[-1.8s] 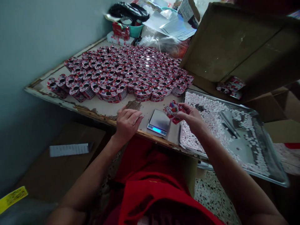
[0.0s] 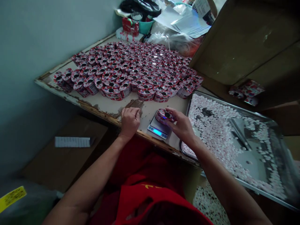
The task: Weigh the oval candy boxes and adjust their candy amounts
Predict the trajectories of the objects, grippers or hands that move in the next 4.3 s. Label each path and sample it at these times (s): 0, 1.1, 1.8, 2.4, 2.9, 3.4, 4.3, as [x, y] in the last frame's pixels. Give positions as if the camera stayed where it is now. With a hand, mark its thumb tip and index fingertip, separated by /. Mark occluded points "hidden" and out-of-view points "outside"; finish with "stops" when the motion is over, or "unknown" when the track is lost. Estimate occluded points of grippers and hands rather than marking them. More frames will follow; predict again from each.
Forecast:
left hand: [139, 111]/[140, 111] [141, 114]/[142, 112] [141, 114]/[141, 113] [141, 114]/[141, 113] [136, 113]/[138, 114] [142, 112]/[140, 110] [161, 121]/[163, 102]
right hand: [165, 121]/[164, 110] [215, 142]/[217, 137] [201, 140]/[200, 135] [203, 134]/[204, 130] [194, 122]/[192, 122] [195, 121]/[191, 117] [185, 88]/[184, 88]

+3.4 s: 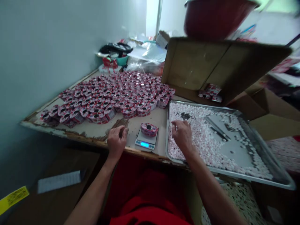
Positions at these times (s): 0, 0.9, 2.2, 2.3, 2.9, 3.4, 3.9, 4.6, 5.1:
pink oval candy box: [149, 129] [149, 129] [149, 129] [149, 129] [185, 99] [191, 90] stops
pink oval candy box: hidden hidden [100, 130] [104, 128] [149, 129] [149, 129] [149, 129] [186, 119] [167, 119]
left hand: [126, 128]/[125, 127] [145, 132]/[142, 116] [101, 133]/[97, 125] [104, 133]/[100, 124] [155, 116]/[155, 99] [116, 131]/[114, 129] [123, 132]/[122, 128] [181, 126]/[185, 128] [171, 124]/[164, 118]
right hand: [174, 126]/[171, 123] [160, 100]/[161, 100] [171, 125]/[172, 121] [170, 122]/[171, 119] [186, 97]/[186, 94] [199, 116]/[201, 110] [177, 139]/[174, 134] [188, 124]/[186, 123] [193, 127]/[193, 124]

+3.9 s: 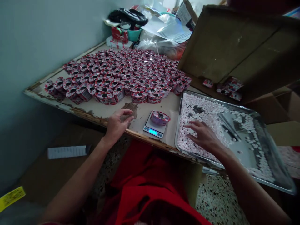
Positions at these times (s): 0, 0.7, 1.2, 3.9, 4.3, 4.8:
pink oval candy box: [160, 117] [204, 113] [180, 110] [27, 84] [34, 89] [32, 88]
left hand: [133, 117]/[132, 113] [197, 120]/[202, 122] [185, 116]/[178, 108] [35, 78]/[29, 76] [36, 74]/[36, 73] [61, 98]/[49, 84]
right hand: [187, 132]/[184, 126] [202, 119]/[201, 117] [208, 122]/[208, 119] unknown

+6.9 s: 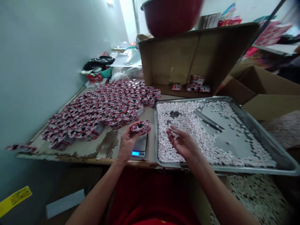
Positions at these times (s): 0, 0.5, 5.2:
pink oval candy box: [141, 128] [132, 137] [132, 137]
left hand: [141, 131]/[137, 123] [129, 145]/[123, 126] unknown
right hand: [172, 131]/[173, 125] [172, 131]/[172, 129] [179, 120]/[181, 123]

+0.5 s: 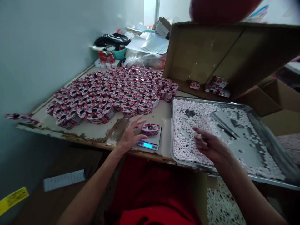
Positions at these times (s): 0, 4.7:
right hand: [195, 130]/[195, 128] [208, 121]/[207, 123]

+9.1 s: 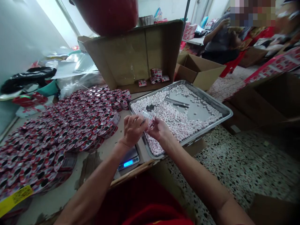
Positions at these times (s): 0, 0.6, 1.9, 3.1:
pink oval candy box: [147, 117] [123, 129] [112, 151] [139, 125]
left hand: [145, 123]/[149, 122] [128, 135]/[122, 131] [94, 162]/[88, 157] [139, 125]/[139, 121]
right hand: [152, 117]/[150, 115] [154, 120]/[156, 118] [150, 122]/[148, 119] [146, 119]/[146, 118]

